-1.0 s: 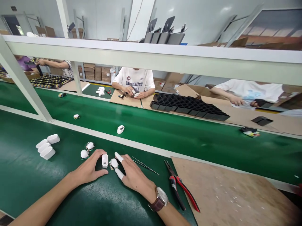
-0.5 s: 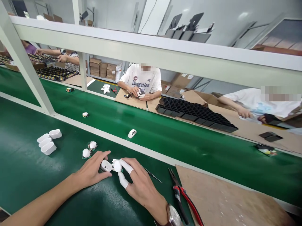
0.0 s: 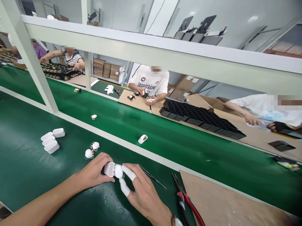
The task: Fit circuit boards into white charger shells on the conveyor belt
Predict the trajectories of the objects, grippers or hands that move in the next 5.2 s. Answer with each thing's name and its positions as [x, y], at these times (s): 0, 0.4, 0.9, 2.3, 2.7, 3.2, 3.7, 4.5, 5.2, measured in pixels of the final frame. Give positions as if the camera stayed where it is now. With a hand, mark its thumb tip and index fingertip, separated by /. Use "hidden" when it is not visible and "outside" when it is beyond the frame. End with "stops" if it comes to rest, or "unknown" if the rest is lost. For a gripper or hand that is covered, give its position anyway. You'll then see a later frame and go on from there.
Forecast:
white charger shell: [109, 169] [109, 171] [111, 173] [112, 176] [111, 174] [110, 174] [111, 170] [113, 176] [110, 177]
circuit board with white cap: [118, 171] [115, 173] [116, 175] [114, 177] [112, 175] hidden hidden hidden hidden
circuit board with white cap: [94, 117] [94, 117] [94, 117] [94, 117] [94, 117] [94, 117] [94, 117] [121, 157] [114, 153]
left hand: [114, 180]/[113, 165] [115, 177]/[113, 165] [115, 180]/[115, 168] [115, 184]/[115, 174] [115, 183]/[115, 174] [114, 183]/[112, 173] [132, 143]/[137, 136] [113, 154]/[119, 147] [108, 184]/[112, 176]
right hand: [126, 177]/[121, 166] [128, 183]/[119, 175] [127, 185]/[121, 185] [117, 183]/[113, 179] [114, 182]/[110, 176] [113, 182]/[110, 181] [108, 182]/[110, 181] [111, 182]/[114, 166] [114, 185]/[109, 176]

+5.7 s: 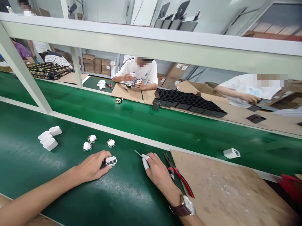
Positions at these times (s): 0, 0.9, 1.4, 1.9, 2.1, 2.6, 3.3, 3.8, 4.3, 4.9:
white charger shell: [111, 161] [112, 162] [113, 161] [114, 160] [117, 163] [103, 115] [121, 121] stops
white charger shell: [50, 144] [50, 144] [50, 144] [50, 144] [50, 144] [50, 144] [51, 143] [98, 151] [104, 154] [105, 153]
circuit board with white cap: [111, 143] [111, 143] [111, 143] [111, 143] [111, 143] [111, 144] [113, 146] [112, 145] [116, 151] [112, 153]
metal tweezers: [143, 158] [123, 168] [123, 168] [142, 157] [147, 159] stops
left hand: [109, 166]/[111, 159] [111, 168]/[115, 156] [110, 166]/[114, 162] [110, 165]/[114, 165] [113, 166]/[114, 170] [101, 115]/[101, 116] [54, 143]/[50, 143] [100, 151]/[98, 154] [108, 165]/[108, 144] [107, 159]/[110, 148]
right hand: [146, 159]/[140, 157] [131, 175]/[125, 179] [129, 169]/[126, 176] [142, 156]/[138, 152] [128, 154]/[123, 148] [113, 145]/[112, 141] [114, 151]/[111, 142] [116, 151]/[111, 145] [122, 157]/[116, 147] [117, 157]/[113, 147]

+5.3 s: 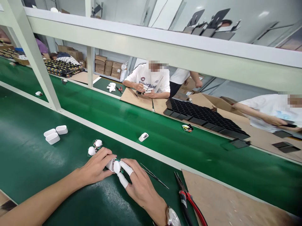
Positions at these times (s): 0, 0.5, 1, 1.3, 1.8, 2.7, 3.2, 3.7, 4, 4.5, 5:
white charger shell: [111, 165] [112, 168] [112, 168] [112, 166] [108, 165] [158, 142] stops
white charger shell: [61, 130] [61, 130] [61, 130] [61, 130] [61, 130] [61, 130] [99, 165] [113, 165] [116, 165] [114, 166] [118, 168]
circuit board with white cap: [98, 144] [98, 144] [98, 144] [98, 144] [98, 144] [98, 144] [118, 160] [122, 164] [123, 164] [119, 168] [117, 170]
left hand: [114, 168]/[117, 157] [114, 172]/[119, 161] [113, 175]/[118, 163] [112, 174]/[118, 161] [115, 170]/[115, 172] [66, 128]/[66, 125] [99, 163]/[105, 156] [115, 174]/[113, 155] [109, 172]/[115, 151] [111, 171]/[116, 153] [111, 174]/[117, 154]
right hand: [125, 173]/[119, 162] [123, 175]/[118, 165] [115, 176]/[111, 168] [122, 168]/[117, 161] [125, 161]/[121, 153] [113, 157]/[111, 145] [124, 166]/[116, 154] [124, 171]/[121, 155] [126, 168]/[123, 160] [124, 173]/[121, 160] [121, 177]/[116, 167]

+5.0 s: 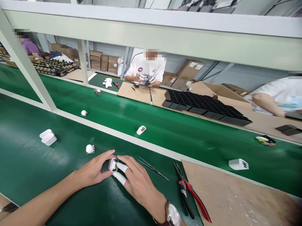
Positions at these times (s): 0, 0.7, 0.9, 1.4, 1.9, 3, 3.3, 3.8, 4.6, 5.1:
white charger shell: [113, 164] [116, 172] [116, 171] [136, 169] [154, 133] stops
white charger shell: [49, 139] [49, 139] [49, 139] [49, 139] [49, 139] [63, 144] [103, 156] [105, 162] [106, 160] [106, 163]
circuit board with white cap: [84, 113] [84, 113] [84, 113] [84, 113] [109, 120] [113, 163] [113, 162] [114, 163] [116, 161] [112, 164]
left hand: [110, 170]/[114, 150] [110, 175]/[116, 151] [112, 175]/[116, 154] [114, 154]/[115, 157] [112, 123]/[113, 115] [66, 149]/[60, 153] [110, 166]/[103, 158] [113, 178]/[113, 155] [106, 169]/[110, 149] [107, 167]/[110, 149]
right hand: [120, 172]/[114, 163] [115, 172]/[112, 171] [125, 161]/[120, 156] [128, 157]/[123, 149] [128, 157]/[123, 149] [125, 166]/[113, 155] [116, 171]/[114, 160] [118, 171]/[115, 163] [120, 165]/[116, 156] [118, 168]/[113, 156]

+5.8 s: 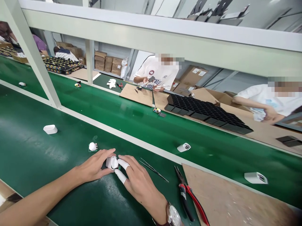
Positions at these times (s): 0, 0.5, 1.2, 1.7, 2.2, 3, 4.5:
white charger shell: [110, 163] [111, 160] [113, 161] [110, 160] [114, 163] [122, 128] [170, 139]
white charger shell: [50, 129] [50, 129] [50, 129] [50, 129] [50, 129] [50, 129] [110, 158]
circuit board with white cap: [93, 147] [93, 147] [93, 147] [93, 147] [93, 147] [93, 147] [122, 165]
left hand: [111, 169]/[115, 149] [111, 168]/[116, 151] [109, 173]/[117, 149] [109, 171]/[118, 149] [111, 167]/[111, 159] [111, 129]/[111, 131] [116, 168]/[117, 151]
right hand: [124, 170]/[117, 163] [123, 171]/[119, 171] [115, 170]/[110, 163] [115, 170]/[111, 162] [117, 168]/[111, 162] [124, 157]/[119, 151] [123, 169]/[119, 156]

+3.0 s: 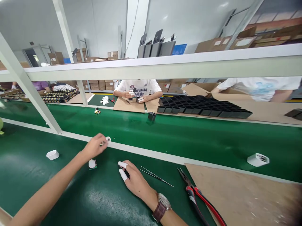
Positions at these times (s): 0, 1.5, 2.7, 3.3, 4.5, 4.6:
white charger shell: [107, 141] [132, 141] stops
white charger shell: [53, 155] [108, 173] [106, 175] [106, 175] [108, 178] [108, 179]
circuit board with white cap: [93, 164] [121, 179] [111, 175] [113, 175] [111, 177] [110, 177]
left hand: [107, 143]/[107, 146] [115, 182]/[115, 165] [112, 184]/[112, 160] [111, 186]/[111, 169] [114, 186]/[115, 174] [114, 187]/[116, 174]
right hand: [123, 170]/[117, 164] [123, 182]/[117, 169] [117, 178]/[110, 170] [119, 178]/[113, 168] [119, 183]/[115, 186] [118, 184]/[114, 188]

